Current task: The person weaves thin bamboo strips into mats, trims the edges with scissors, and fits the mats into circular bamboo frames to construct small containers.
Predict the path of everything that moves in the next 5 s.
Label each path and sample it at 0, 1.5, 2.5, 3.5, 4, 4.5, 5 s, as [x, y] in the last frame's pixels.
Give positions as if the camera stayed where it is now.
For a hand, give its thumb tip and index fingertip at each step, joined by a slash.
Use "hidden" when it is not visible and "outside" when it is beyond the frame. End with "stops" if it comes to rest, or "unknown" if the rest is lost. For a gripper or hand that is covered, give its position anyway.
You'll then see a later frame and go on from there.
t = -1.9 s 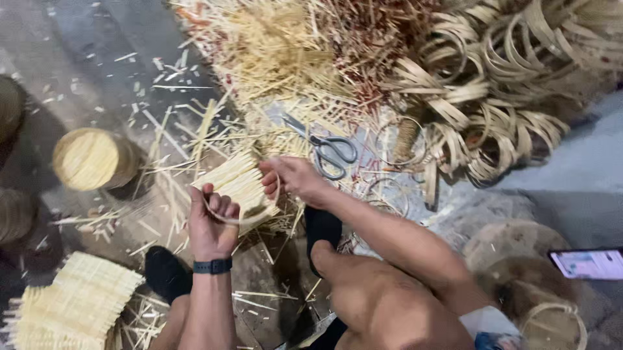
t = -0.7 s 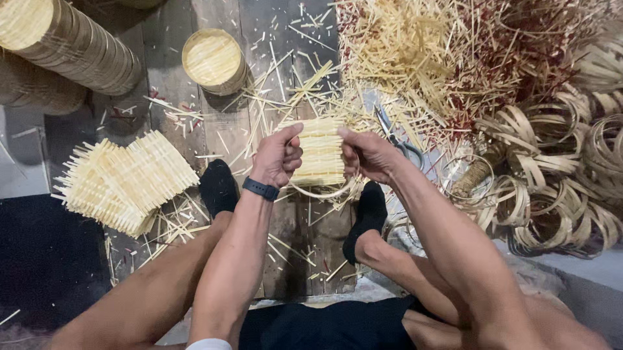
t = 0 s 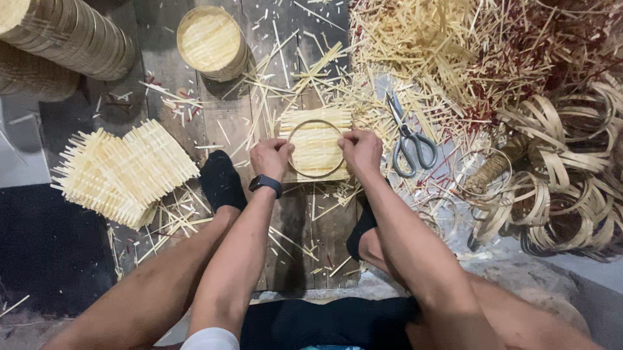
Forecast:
woven bamboo mat: [316, 145] [316, 145] [318, 150] [333, 119] hidden hidden hidden
grey-handled scissors: [406, 134] [406, 134] [406, 134] [406, 134] [395, 136] [396, 166] [369, 148]
round wooden mold with handle: hidden hidden hidden hidden [316, 141] [324, 149] [328, 149]
left hand: [290, 145]/[285, 141] [292, 145]/[285, 143] [317, 118]/[315, 119] [317, 134]/[321, 122] [313, 157]/[316, 122] [319, 162]/[332, 135] [325, 168]/[327, 128]
right hand: [342, 141]/[346, 136] [340, 140]/[344, 139] [335, 132]/[341, 134] [475, 135]/[484, 135] [395, 165]/[412, 148] [382, 185]/[398, 184] [374, 165]/[390, 150]

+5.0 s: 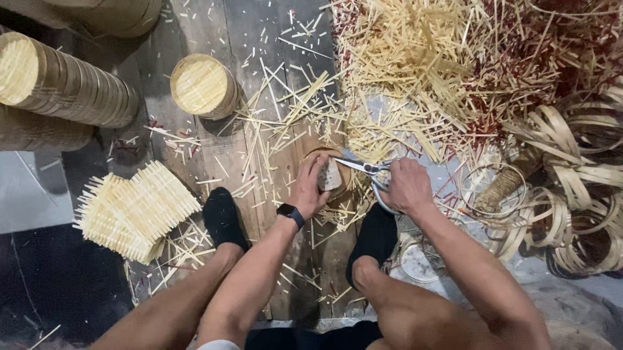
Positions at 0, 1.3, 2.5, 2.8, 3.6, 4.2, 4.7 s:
left hand: [327, 194]/[324, 155] [322, 189]/[332, 161] [327, 186]/[305, 161] [326, 190]/[316, 161] [336, 188]/[312, 162] [332, 193]/[313, 165] [325, 202]/[318, 162]
right hand: [380, 188]/[396, 172] [379, 181]/[396, 167] [383, 175]/[396, 165] [386, 177]/[398, 168] [377, 178]/[396, 160] [387, 178]/[395, 170] [387, 188]/[400, 180]

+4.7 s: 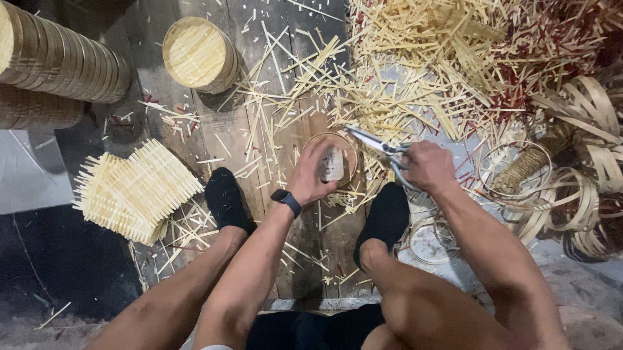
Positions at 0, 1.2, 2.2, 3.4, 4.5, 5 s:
thin bamboo ring: [330, 160] [342, 165] [347, 170] [217, 60] [195, 55] [195, 55]
woven bamboo mat: hidden [342, 166] [345, 168] [217, 60] [195, 55] [195, 55]
grey-handled scissors: [387, 150] [430, 136] stops
round wooden mold with handle: [331, 162] [343, 162] [353, 172] [385, 178] [342, 164] [334, 170]
left hand: [335, 182]/[328, 141] [320, 161]/[326, 164] [338, 154]/[339, 148] [235, 98]/[238, 87] [324, 152]/[326, 150] [184, 186]/[169, 163]
right hand: [400, 168]/[413, 159] [366, 169]/[368, 176] [353, 175]/[361, 173] [405, 176]/[386, 174] [368, 146]/[356, 148] [363, 168]/[358, 173]

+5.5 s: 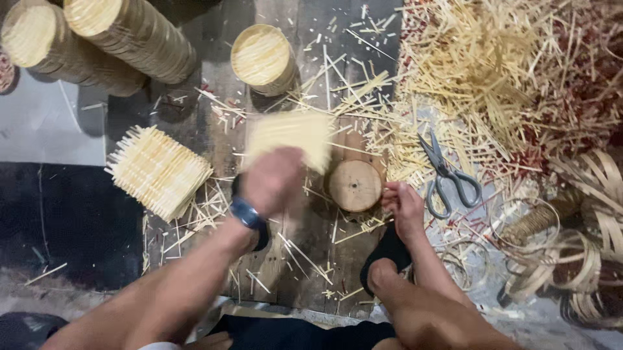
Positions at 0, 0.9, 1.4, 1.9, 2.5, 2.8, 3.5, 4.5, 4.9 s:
woven bamboo mat: [290, 142] [359, 189] [356, 185] [352, 183] [360, 174] stops
left hand: [292, 162]/[294, 163] [331, 188]/[326, 183] [329, 183]/[321, 181] [326, 180]/[318, 176] [320, 164]/[302, 154] [312, 163]/[300, 155] [359, 176]/[382, 175] [348, 173]/[341, 232] [342, 183]/[340, 232]
right hand: [402, 185]/[388, 187] [382, 182]/[390, 173] [377, 192]/[382, 190] [373, 188]/[381, 184] [470, 252]/[474, 253] [485, 275]/[486, 269] [491, 186]/[486, 178] [356, 261]/[338, 257] [352, 236]/[350, 235]

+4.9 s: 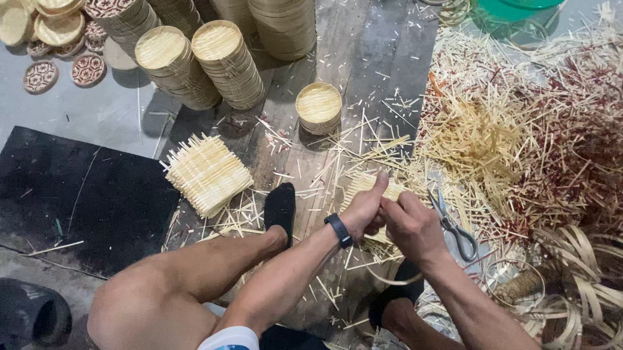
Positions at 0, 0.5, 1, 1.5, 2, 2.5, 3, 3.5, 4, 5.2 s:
thin bamboo ring: [393, 251] [380, 189] [382, 175] [370, 198] [370, 199] [370, 200] [367, 202] [368, 205] [377, 206] [369, 207]
left hand: [381, 171]/[376, 206] [363, 159]/[370, 171] [363, 155]/[368, 165] [350, 189]/[347, 185] [351, 191]/[348, 188] [348, 196]/[346, 190] [348, 196]/[343, 193] [348, 193]/[344, 192] [371, 190]/[370, 184] [371, 181]/[367, 180]
right hand: [387, 204]/[386, 203] [423, 172]/[407, 181] [407, 177]/[405, 189] [393, 197]/[396, 194] [395, 200]/[397, 198] [395, 196]/[397, 194] [392, 199]/[393, 198] [387, 205]/[391, 203] [369, 225]/[366, 238] [388, 186]/[393, 193]

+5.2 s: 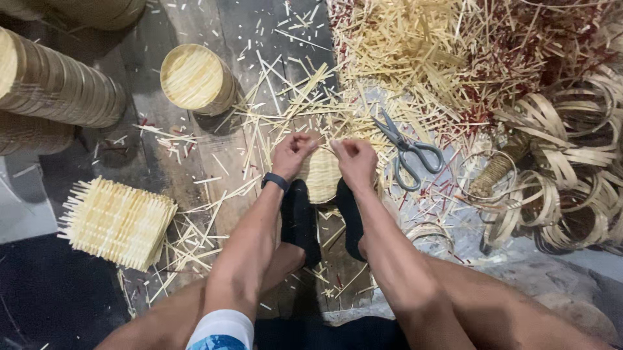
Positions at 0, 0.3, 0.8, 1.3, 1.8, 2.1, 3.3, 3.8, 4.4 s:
grey-handled scissors: [404, 147] [404, 147] [404, 147] [412, 153] [405, 164] [398, 169] [374, 154] [365, 154] [373, 155]
round wooden mold with handle: hidden hidden hidden [320, 171] [324, 159] [327, 164] [326, 161] [332, 165] [331, 164]
thin bamboo ring: [321, 174] [316, 177] [324, 172] [320, 172] [323, 157] [327, 163] stops
left hand: [313, 142]/[309, 140] [289, 163]/[287, 168] [308, 159]/[300, 154] [318, 199]/[320, 187] [324, 178]/[320, 148] [316, 180]/[318, 147] [334, 173]/[316, 148] [330, 179]/[331, 151] [343, 177]/[323, 148]
right hand: [333, 143]/[343, 147] [296, 152]/[308, 152] [406, 115]/[415, 107] [417, 184]/[435, 163] [401, 191]/[409, 183] [390, 184]/[406, 172] [383, 171]/[402, 156] [382, 166]/[394, 155] [391, 166]/[401, 160]

